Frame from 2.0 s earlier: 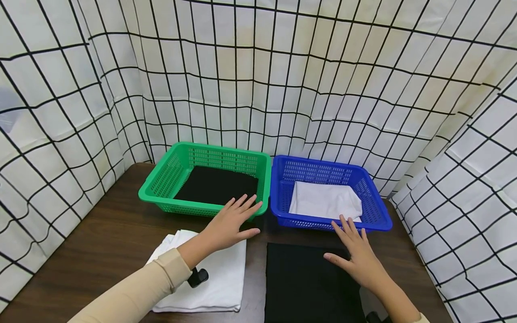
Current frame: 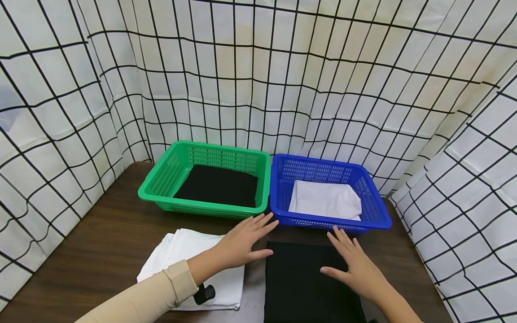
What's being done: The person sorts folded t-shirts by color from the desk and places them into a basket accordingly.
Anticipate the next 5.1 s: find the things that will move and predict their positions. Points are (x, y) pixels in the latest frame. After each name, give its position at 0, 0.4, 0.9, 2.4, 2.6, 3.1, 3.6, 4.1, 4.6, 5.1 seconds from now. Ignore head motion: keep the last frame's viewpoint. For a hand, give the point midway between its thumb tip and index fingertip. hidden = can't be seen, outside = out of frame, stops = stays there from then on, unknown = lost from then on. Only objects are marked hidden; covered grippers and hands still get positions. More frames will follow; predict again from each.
left hand: (265, 235) (265, 240) (259, 244) (257, 246) (259, 247) (260, 246) (260, 244) (261, 244) (261, 245) (264, 248)
right hand: (312, 248) (318, 250) (326, 256) (332, 262) (331, 262) (333, 260) (335, 258) (334, 263) (333, 267) (333, 268)

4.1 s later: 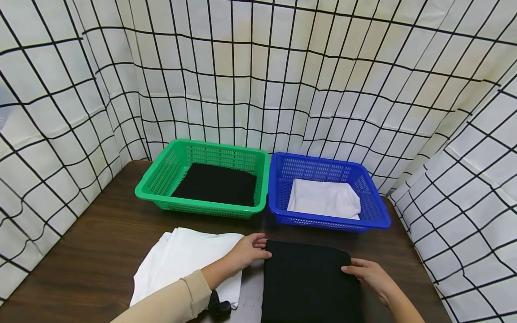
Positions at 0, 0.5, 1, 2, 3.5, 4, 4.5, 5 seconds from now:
folded black t-shirt: (309, 280) (309, 280) (309, 280) (310, 282) (310, 283) (310, 281) (308, 272) (305, 266)
left hand: (259, 244) (259, 244) (262, 248) (266, 259) (266, 268) (264, 262) (261, 252) (254, 241)
right hand: (332, 263) (332, 267) (332, 267) (330, 279) (336, 277) (335, 275) (332, 266) (331, 255)

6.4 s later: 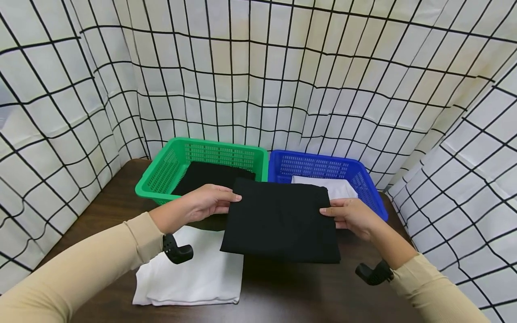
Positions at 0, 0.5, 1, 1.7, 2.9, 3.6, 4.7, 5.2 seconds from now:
folded black t-shirt: (280, 219) (273, 208) (267, 193) (259, 178) (239, 162) (230, 161) (219, 168) (218, 170)
left hand: (232, 197) (226, 185) (220, 172) (214, 157) (201, 139) (192, 138) (181, 145) (178, 151)
right hand: (313, 205) (304, 197) (297, 184) (291, 169) (268, 154) (259, 154) (244, 161) (242, 165)

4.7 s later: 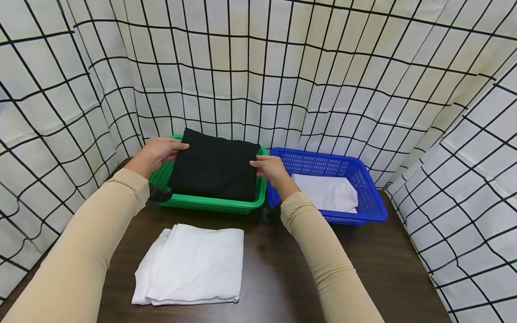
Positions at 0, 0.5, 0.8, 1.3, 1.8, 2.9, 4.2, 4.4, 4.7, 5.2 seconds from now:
folded black t-shirt: (217, 166) (216, 169) (216, 170) (217, 172) (217, 174) (215, 178) stops
left hand: (179, 143) (176, 149) (177, 151) (179, 155) (180, 158) (178, 164) (166, 168) (162, 173) (154, 183) (142, 196)
right hand: (243, 159) (241, 163) (241, 166) (240, 169) (240, 170) (238, 171) (271, 189) (279, 190) (281, 198) (279, 211)

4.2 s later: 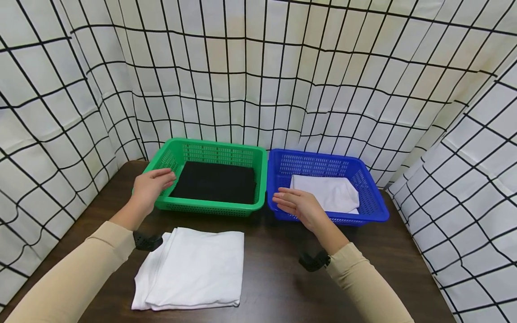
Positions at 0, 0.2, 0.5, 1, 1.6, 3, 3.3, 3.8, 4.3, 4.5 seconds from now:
left hand: (165, 171) (161, 176) (153, 187) (140, 200) (142, 218) (142, 239) (142, 243) (144, 244) (151, 246) (153, 248)
right hand: (270, 190) (278, 192) (281, 199) (279, 213) (265, 236) (238, 261) (238, 259) (237, 255) (230, 254) (227, 255)

